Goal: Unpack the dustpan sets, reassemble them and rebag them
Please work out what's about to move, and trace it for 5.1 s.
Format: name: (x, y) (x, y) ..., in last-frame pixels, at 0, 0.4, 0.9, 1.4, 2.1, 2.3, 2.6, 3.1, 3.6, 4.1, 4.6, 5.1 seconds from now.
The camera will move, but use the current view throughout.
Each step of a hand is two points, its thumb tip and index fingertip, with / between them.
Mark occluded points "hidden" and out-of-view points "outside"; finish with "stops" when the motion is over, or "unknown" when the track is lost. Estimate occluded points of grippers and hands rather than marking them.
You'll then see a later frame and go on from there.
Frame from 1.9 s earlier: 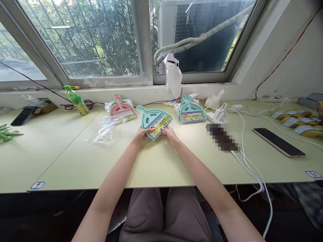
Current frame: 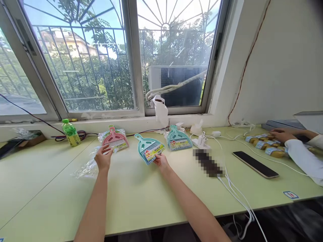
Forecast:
clear plastic bag: (90, 167) (90, 167) (91, 165) (92, 165) (89, 168) (88, 169) (90, 167) (119, 147) (120, 149) (119, 151) stops
left hand: (114, 149)/(110, 145) (110, 157)/(112, 154) (107, 154)/(108, 152) (107, 154)/(98, 149) (106, 157)/(99, 151) (111, 161)/(107, 156) (105, 160)/(107, 158) (126, 153)/(131, 145) (121, 152)/(123, 146) (118, 153)/(118, 148) (118, 153)/(119, 148) (126, 157)/(123, 154)

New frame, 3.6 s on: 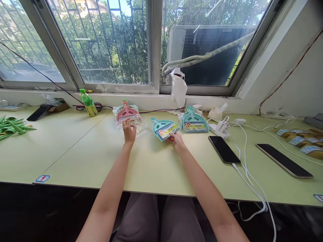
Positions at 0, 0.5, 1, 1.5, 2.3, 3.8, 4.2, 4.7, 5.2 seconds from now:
teal dustpan and brush set: (165, 128) (164, 129) (163, 130) (161, 130) (154, 135) (158, 128) (160, 125) stops
clear plastic bag: (133, 123) (131, 125) (130, 124) (130, 124) (122, 122) (148, 120) (152, 120) (157, 120) (158, 121)
left hand: (133, 126)/(135, 121) (131, 127)/(131, 122) (131, 127)/(131, 123) (138, 132)/(135, 128) (129, 127)/(130, 128) (150, 129)/(150, 122) (155, 131)/(158, 130) (158, 132)/(151, 124) (156, 133)/(158, 134)
right hand: (170, 134)/(170, 131) (169, 134)/(169, 131) (169, 134)/(169, 132) (168, 134)/(168, 132) (162, 137)/(161, 135) (163, 133)/(164, 131) (164, 132)/(166, 130) stops

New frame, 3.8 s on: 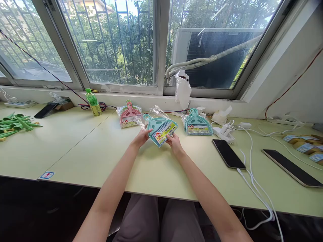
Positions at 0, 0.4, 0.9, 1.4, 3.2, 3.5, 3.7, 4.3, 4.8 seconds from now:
teal dustpan and brush set: (161, 129) (164, 126) (166, 125) (166, 127) (165, 126) (165, 126) (167, 126) (167, 124) (168, 122)
clear plastic bag: (152, 120) (156, 121) (160, 121) (161, 122) (160, 122) (161, 123) (165, 125) (166, 125) (168, 123)
left hand: (154, 130)/(154, 123) (159, 132)/(162, 131) (161, 133)/(154, 125) (159, 134)/(161, 135) (153, 125)/(144, 118) (162, 130)/(153, 124) (165, 135)/(158, 127) (164, 131)/(161, 129) (163, 131)/(158, 126)
right hand: (166, 134)/(167, 132) (167, 133)/(169, 131) (168, 133)/(170, 131) (168, 134)/(170, 132) (168, 132)/(169, 131) (168, 133)/(169, 132) (168, 135)/(171, 135) (171, 132)/(172, 131) (172, 130)/(177, 127)

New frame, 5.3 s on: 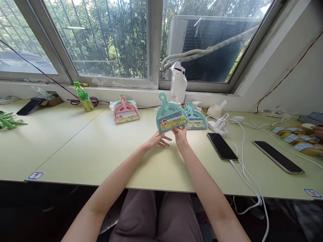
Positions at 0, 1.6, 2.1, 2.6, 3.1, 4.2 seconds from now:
teal dustpan and brush set: (171, 115) (153, 127) (152, 127) (154, 126) (158, 125) (194, 118)
clear plastic bag: (171, 116) (153, 127) (152, 127) (154, 126) (158, 125) (194, 118)
left hand: (167, 132)/(168, 131) (145, 127)/(146, 124) (146, 127)/(148, 126) (150, 132)/(151, 127) (146, 121)/(152, 124) (186, 123)/(183, 121)
right hand: (173, 125)/(179, 120) (166, 134)/(166, 121) (166, 131)/(162, 130) (167, 129)/(166, 128) (168, 130)/(174, 125) (204, 124)/(204, 120)

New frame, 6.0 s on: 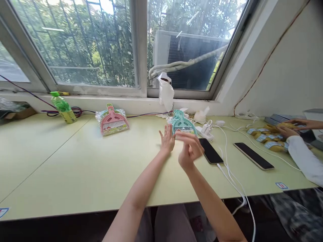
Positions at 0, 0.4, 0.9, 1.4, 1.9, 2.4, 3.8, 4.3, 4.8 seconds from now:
teal dustpan and brush set: (182, 124) (183, 126) (182, 126) (182, 125) (181, 122) (179, 118) (180, 125) stops
clear plastic bag: (182, 124) (183, 126) (182, 126) (182, 125) (181, 122) (179, 118) (180, 125) stops
pink dustpan and brush set: (114, 122) (114, 122) (119, 126) (123, 129) (127, 129) (130, 131) (130, 131) (136, 131) (138, 132)
clear plastic bag: (112, 121) (112, 121) (117, 125) (122, 128) (126, 128) (130, 130) (129, 130) (136, 130) (137, 130)
colorful paper label card: (116, 130) (116, 130) (122, 133) (127, 135) (130, 135) (135, 135) (133, 137) (139, 138) (141, 140)
left hand: (175, 134)/(171, 125) (130, 128)/(120, 125) unknown
right hand: (172, 148)/(166, 142) (184, 144)/(182, 139) (182, 141)/(179, 135) (183, 134)/(184, 129) (175, 131)/(180, 124) (174, 126)/(180, 120) (173, 126)/(174, 119) (140, 146)/(138, 143) (148, 139)/(146, 142)

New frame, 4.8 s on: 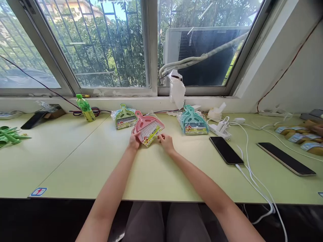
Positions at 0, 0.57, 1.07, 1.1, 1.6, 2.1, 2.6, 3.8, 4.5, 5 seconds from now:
pink dustpan and brush set: (148, 128) (148, 127) (148, 134) (148, 134) (152, 134) (154, 132) (157, 128) (144, 129) stops
clear plastic bag: (148, 126) (148, 126) (147, 130) (147, 130) (124, 127) (124, 126) (115, 136) stops
colorful paper label card: (152, 136) (152, 135) (156, 139) (156, 139) (160, 137) (161, 135) (164, 134) (173, 132) (173, 130) (169, 129)
left hand: (141, 131)/(138, 125) (140, 131)/(140, 126) (133, 126)/(137, 126) (132, 127)/(136, 126) (112, 133)/(112, 131) (116, 131)/(103, 125) (149, 128)/(148, 125) (136, 127)/(137, 125) (138, 127)/(139, 125) (139, 127)/(139, 125)
right hand: (158, 135)/(157, 138) (157, 134)/(156, 132) (158, 133)/(161, 132) (158, 133)/(161, 132) (162, 131)/(164, 131) (164, 131)/(166, 131) (166, 128)/(168, 132) (172, 138)/(165, 134) (170, 136)/(166, 136) (172, 138)/(166, 136)

